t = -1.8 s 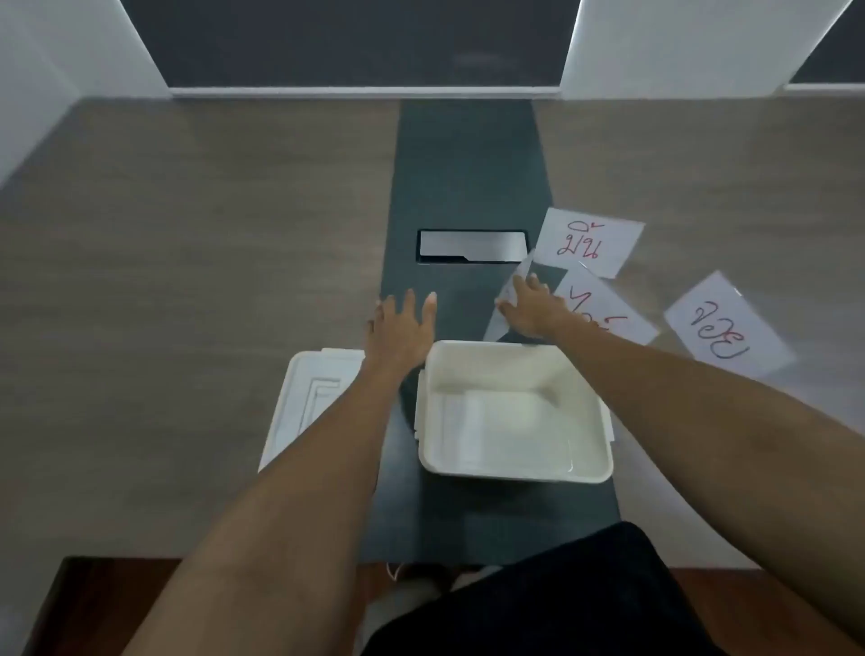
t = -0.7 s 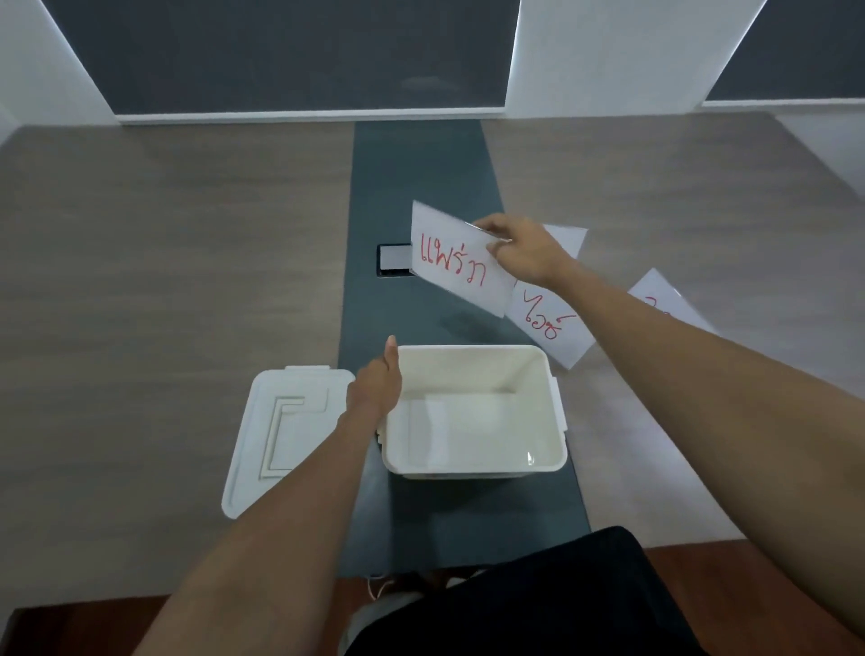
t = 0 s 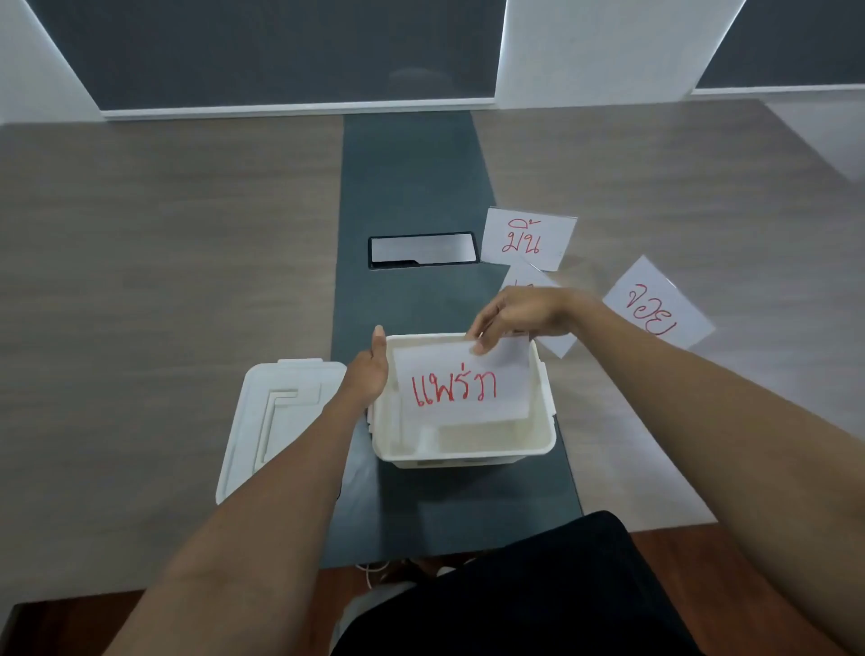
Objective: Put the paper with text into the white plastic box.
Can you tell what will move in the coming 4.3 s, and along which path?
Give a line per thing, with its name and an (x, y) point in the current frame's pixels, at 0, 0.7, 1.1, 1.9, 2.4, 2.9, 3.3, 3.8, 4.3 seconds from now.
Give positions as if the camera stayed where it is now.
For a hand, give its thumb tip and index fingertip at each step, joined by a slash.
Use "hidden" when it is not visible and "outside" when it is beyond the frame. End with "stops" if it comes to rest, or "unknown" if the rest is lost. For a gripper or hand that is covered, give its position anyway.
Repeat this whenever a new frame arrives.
white card with red Thai text แพร่วา: (462, 384) (454, 447) (465, 447) (465, 447) (465, 447) (465, 447) hidden hidden hidden
white card with red Thai text ไอซ์: (538, 300) (538, 300) (538, 300) (537, 304) (500, 238) (459, 356) (455, 429) (481, 434) (481, 434)
white card with red Thai text จอย: (657, 308) (657, 308) (657, 308) (657, 308) (657, 308) (657, 308) (657, 308) (657, 308) (679, 299)
white plastic box with buckles: (462, 402) (459, 397) (458, 399) (457, 399) (461, 395) (460, 401) (460, 394) (466, 395) (505, 392)
left hand: (382, 328)/(392, 364) (383, 329)/(396, 373) (383, 327)/(381, 362) (386, 327)/(385, 362) (387, 325)/(375, 356) (387, 319)/(387, 356) (383, 326)/(374, 354) (391, 322)/(386, 349) (443, 313)/(437, 339)
right hand: (481, 352)/(472, 347) (495, 434)/(477, 438) (490, 280)/(479, 295) (567, 298)/(563, 292) (542, 226)/(532, 228) (495, 327)/(485, 328) (488, 410)/(472, 415) (502, 319)/(496, 327) (619, 284)/(612, 278)

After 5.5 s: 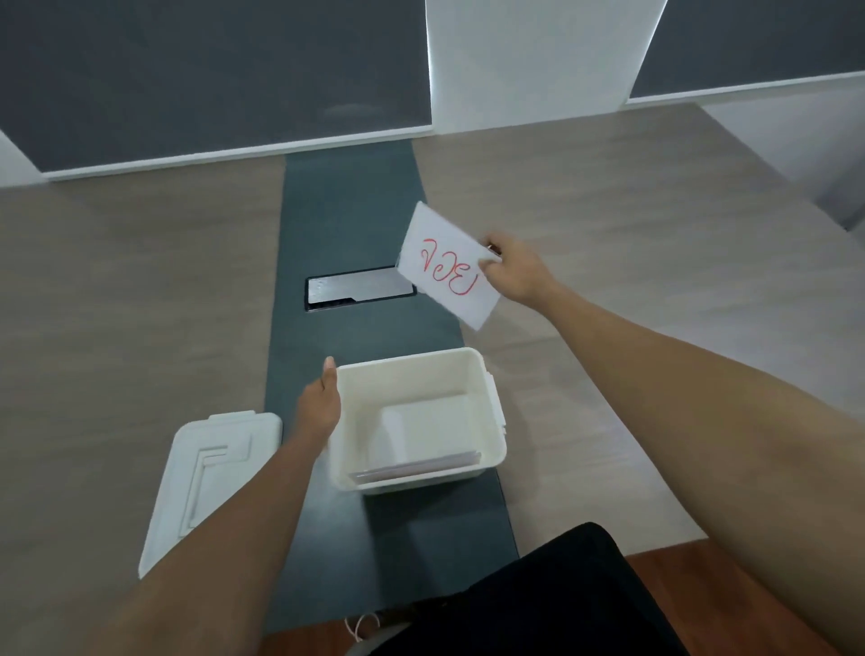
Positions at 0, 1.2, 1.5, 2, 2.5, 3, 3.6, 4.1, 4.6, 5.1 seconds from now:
white card with red Thai text จอย: (450, 266) (402, 445) (408, 446) (408, 446) (408, 446) (408, 446) (408, 446) (408, 446) hidden hidden
white card with red Thai text มิ้น: (458, 268) (458, 268) (458, 268) (458, 268) (455, 267) (446, 265) (394, 269) (404, 408) (409, 445) (409, 445)
white plastic box with buckles: (416, 419) (405, 409) (406, 409) (408, 396) (405, 400) (404, 399) (410, 399) (410, 406) (408, 406) (408, 420)
left hand: (331, 360)/(344, 393) (312, 358)/(331, 387) (313, 356)/(336, 386) (317, 342)/(336, 371) (321, 340)/(335, 381) (321, 338)/(337, 377) (319, 344)/(333, 388) (318, 354)/(338, 390) (318, 354)/(327, 396) (270, 341)/(306, 373)
right hand: (493, 265)/(478, 257) (433, 426)/(413, 428) (420, 404)/(410, 409) (437, 271)/(434, 280) (460, 251)/(469, 231) (468, 259)/(461, 250) (421, 245)/(414, 245) (417, 379)/(413, 386) (414, 417)/(409, 419) (377, 326)/(378, 335)

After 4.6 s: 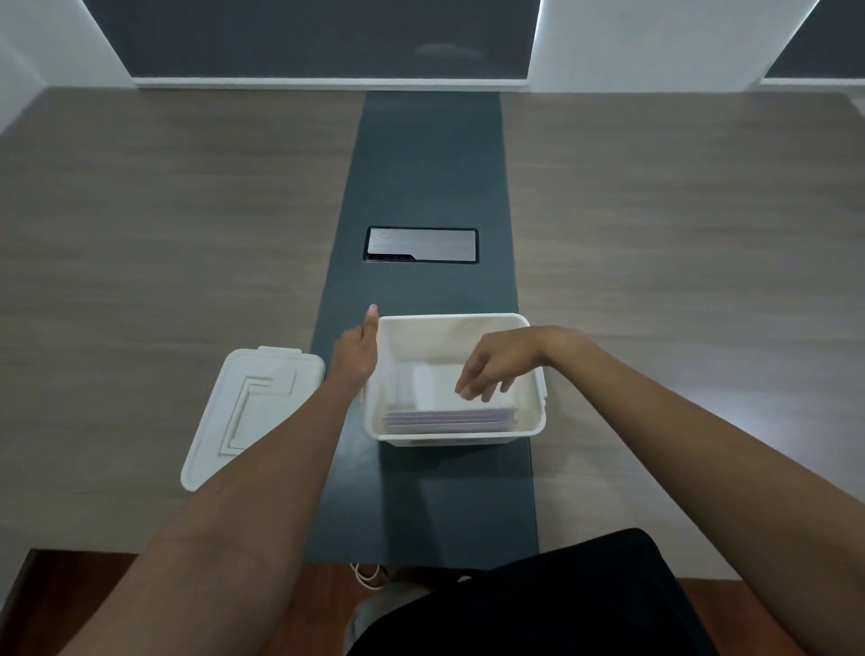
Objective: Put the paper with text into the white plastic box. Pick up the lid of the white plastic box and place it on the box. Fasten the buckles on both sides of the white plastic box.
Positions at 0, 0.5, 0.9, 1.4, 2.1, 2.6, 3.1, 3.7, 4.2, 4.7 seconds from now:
white plastic lid with handle: (251, 414) (251, 414) (251, 414) (253, 422) (262, 429) (240, 357) (355, 246) (447, 325) (452, 358) (453, 368)
left hand: (375, 309)/(376, 352) (333, 287)/(361, 325) (174, 332)/(221, 359) (189, 478)/(191, 488) (198, 486)/(207, 489) (165, 418)/(188, 413) (262, 278)/(263, 271) (355, 316)/(359, 311) (362, 344)/(360, 335) (363, 354)/(361, 348)
right hand: (464, 393)/(457, 392) (443, 291)/(441, 301) (321, 293)/(327, 307) (267, 345)/(273, 345) (275, 366)/(292, 362) (265, 290)/(285, 285) (429, 207)/(441, 209) (532, 317)/(534, 321) (538, 345)/(538, 346) (539, 356)/(537, 352)

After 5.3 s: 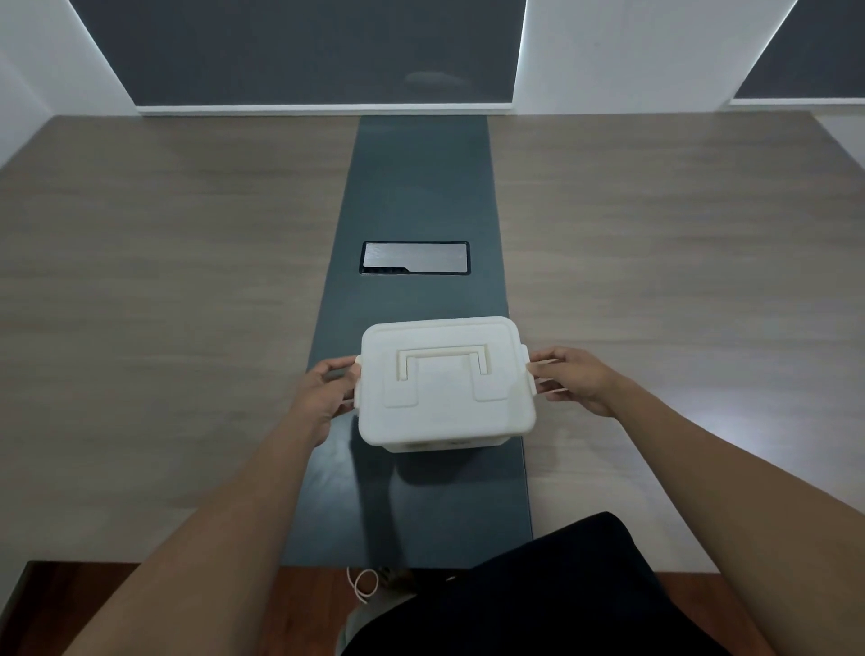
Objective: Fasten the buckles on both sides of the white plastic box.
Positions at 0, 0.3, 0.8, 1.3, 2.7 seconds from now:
white plastic lid with handle: (445, 380) (445, 379) (446, 380) (446, 380) (436, 357)
white plastic box with buckles: (446, 400) (445, 398) (446, 399) (446, 396) (436, 374)
left hand: (359, 367)/(356, 363) (359, 365)/(371, 385) (353, 361)/(362, 370) (363, 359)/(360, 356) (358, 343)/(360, 332)
right hand: (529, 370)/(525, 366) (524, 365)/(513, 373) (533, 355)/(525, 365) (523, 351)/(527, 358) (508, 333)/(507, 335)

